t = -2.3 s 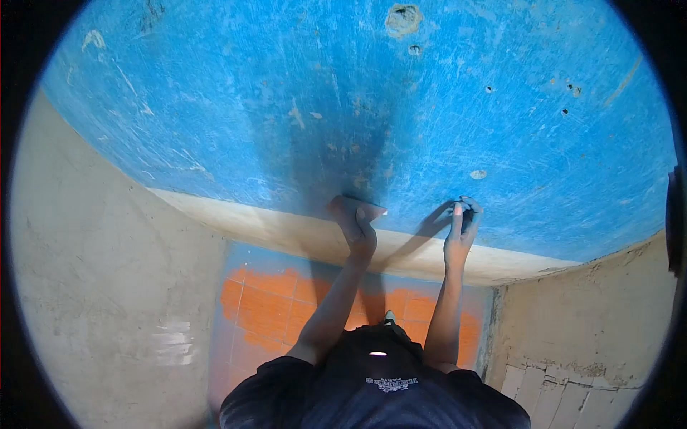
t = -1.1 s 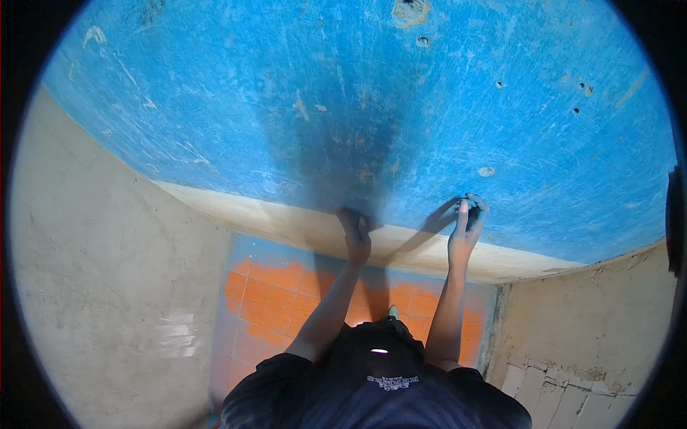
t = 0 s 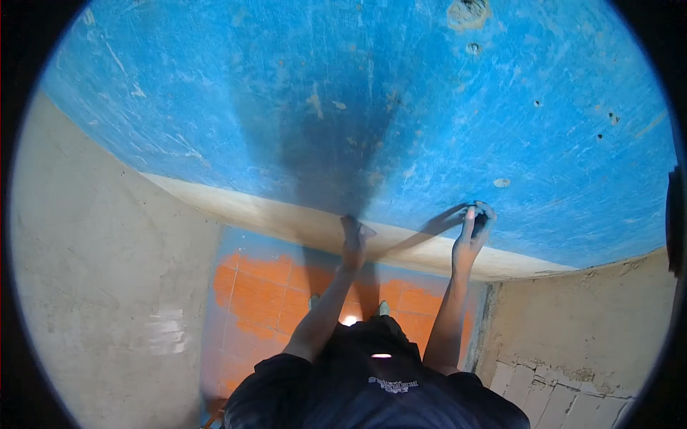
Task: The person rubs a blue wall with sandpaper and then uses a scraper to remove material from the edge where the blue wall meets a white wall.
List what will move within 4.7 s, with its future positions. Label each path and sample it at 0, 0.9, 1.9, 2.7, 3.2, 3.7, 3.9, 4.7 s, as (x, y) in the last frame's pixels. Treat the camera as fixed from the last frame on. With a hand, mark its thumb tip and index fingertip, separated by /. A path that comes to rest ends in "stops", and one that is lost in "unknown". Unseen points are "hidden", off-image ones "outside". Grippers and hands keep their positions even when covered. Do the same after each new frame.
reddish folded sandpaper sheet: (355, 228) (332, 207) (331, 163) (347, 189) (341, 180) (336, 165) (328, 151) (340, 149)
left hand: (357, 230)/(350, 218) (345, 206)/(326, 190) (344, 157)/(300, 146) (357, 177)/(334, 160) (354, 174)/(326, 152) (345, 157)/(332, 140) (330, 142)/(317, 124) (347, 130)/(334, 112)
right hand: (473, 213)/(477, 206) (452, 159)/(516, 148) (458, 177)/(512, 149) unknown

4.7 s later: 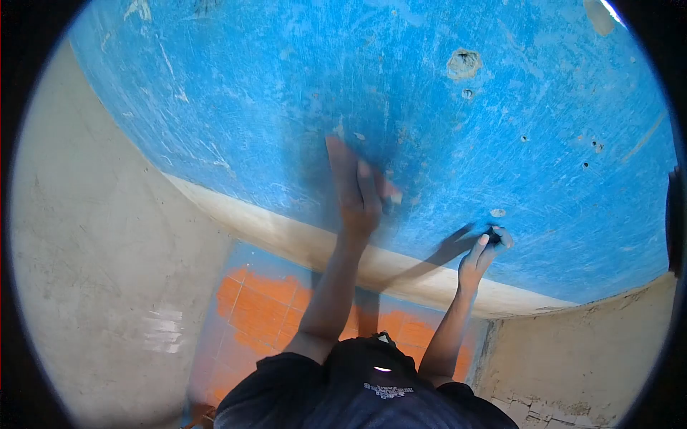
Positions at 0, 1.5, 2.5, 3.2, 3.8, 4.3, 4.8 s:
reddish folded sandpaper sheet: (357, 173) (339, 152) (327, 158) (307, 114) (371, 161) (353, 153) (321, 134)
left hand: (364, 157)/(355, 141) (341, 143)/(317, 124) (320, 133)/(330, 130) (302, 94)/(321, 101) (364, 142)/(365, 138) (340, 138)/(339, 123) (317, 124)/(309, 114)

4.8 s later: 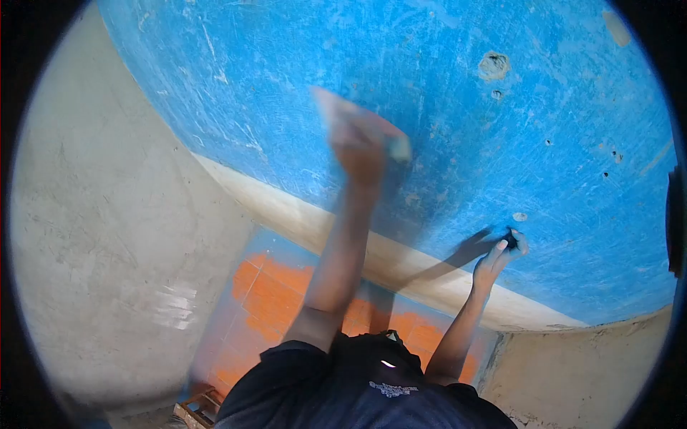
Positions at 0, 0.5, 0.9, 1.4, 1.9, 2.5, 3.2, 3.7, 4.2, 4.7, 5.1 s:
reddish folded sandpaper sheet: (357, 122) (321, 125) (376, 119) (369, 107) (377, 158) (390, 155) (440, 87) (381, 218) (337, 215) (321, 202) (302, 176)
left hand: (355, 112)/(347, 103) (308, 115)/(320, 109) (383, 112)/(386, 107) (366, 85)/(350, 72) (377, 141)/(352, 123) (403, 140)/(383, 125) (453, 54)/(449, 76) (385, 212)/(368, 194) (335, 207)/(328, 196) (321, 198)/(310, 184) (307, 174)/(292, 159)
right hand: (507, 241)/(513, 232) (504, 240)/(512, 231) (502, 239)/(510, 231) (502, 237)/(511, 229) (504, 238)/(507, 231) (482, 224)/(486, 224) (483, 226)/(486, 227) (483, 227)/(486, 226) (481, 227)/(483, 227) (466, 202)/(480, 191) (421, 156)/(458, 139)

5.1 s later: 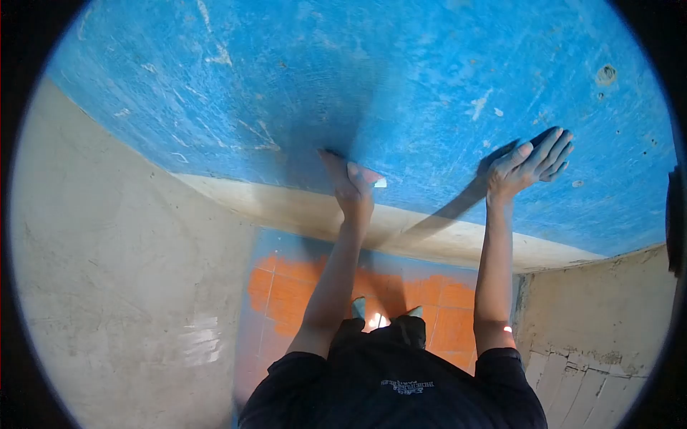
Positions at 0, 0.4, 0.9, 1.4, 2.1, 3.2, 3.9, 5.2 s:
reddish folded sandpaper sheet: (349, 173) (357, 188) (366, 189) (369, 191) (366, 206) (345, 201) (351, 168) (356, 212)
left hand: (355, 168)/(328, 153) (358, 180)/(342, 167) (371, 184)/(368, 177) (374, 190)/(375, 184) (377, 199)/(376, 196) (350, 192)/(339, 189) (360, 166)/(358, 160) (360, 204)/(351, 197)

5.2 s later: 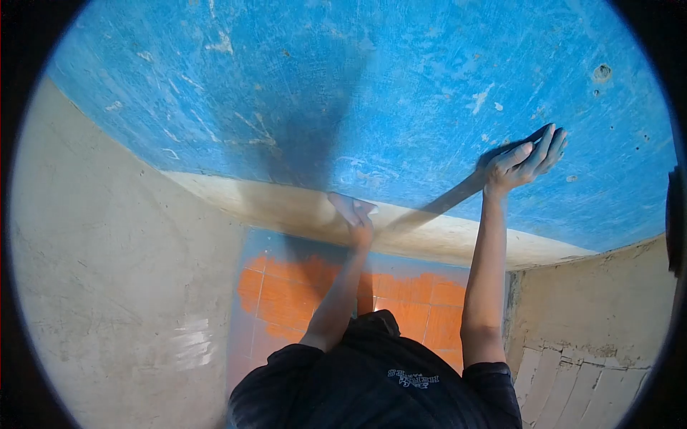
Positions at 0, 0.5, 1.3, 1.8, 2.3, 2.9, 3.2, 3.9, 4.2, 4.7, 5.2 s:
reddish folded sandpaper sheet: (351, 208) (361, 205) (358, 179) (359, 183) (364, 171) (342, 166) (339, 161) (347, 181) (347, 166) (350, 173) (347, 184)
left hand: (356, 200)/(346, 192) (370, 199)/(352, 187) (370, 177)/(355, 163) (368, 180)/(356, 168) (373, 173)/(343, 153) (350, 162)/(320, 145) (346, 156)/(343, 149) (353, 179)/(353, 172) (354, 164)/(358, 161) (356, 172)/(361, 172) (357, 182)/(355, 187)
right hand: (533, 146)/(552, 125) (533, 147)/(550, 125) (533, 148)/(550, 126) (521, 149)/(553, 127) (529, 158)/(555, 127) (494, 161)/(493, 152) (485, 152)/(483, 147) (486, 156)/(482, 151) stops

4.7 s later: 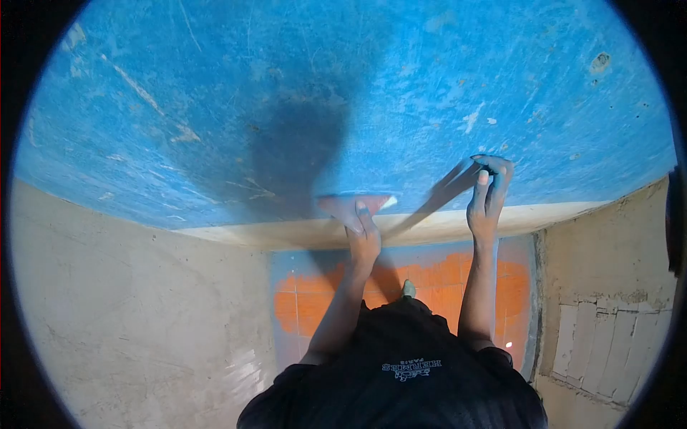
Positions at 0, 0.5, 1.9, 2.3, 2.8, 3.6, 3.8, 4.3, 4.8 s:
reddish folded sandpaper sheet: (354, 207) (354, 214) (348, 211) (347, 211) (352, 218) (348, 197) (366, 215) (368, 222) (377, 220)
left hand: (360, 206)/(365, 201) (363, 211)/(363, 214) (341, 203)/(330, 198) (334, 207)/(342, 201) (352, 212)/(356, 213) (357, 198)/(360, 199) (374, 209)/(377, 210) (378, 218)/(378, 216) (389, 216)/(388, 220)

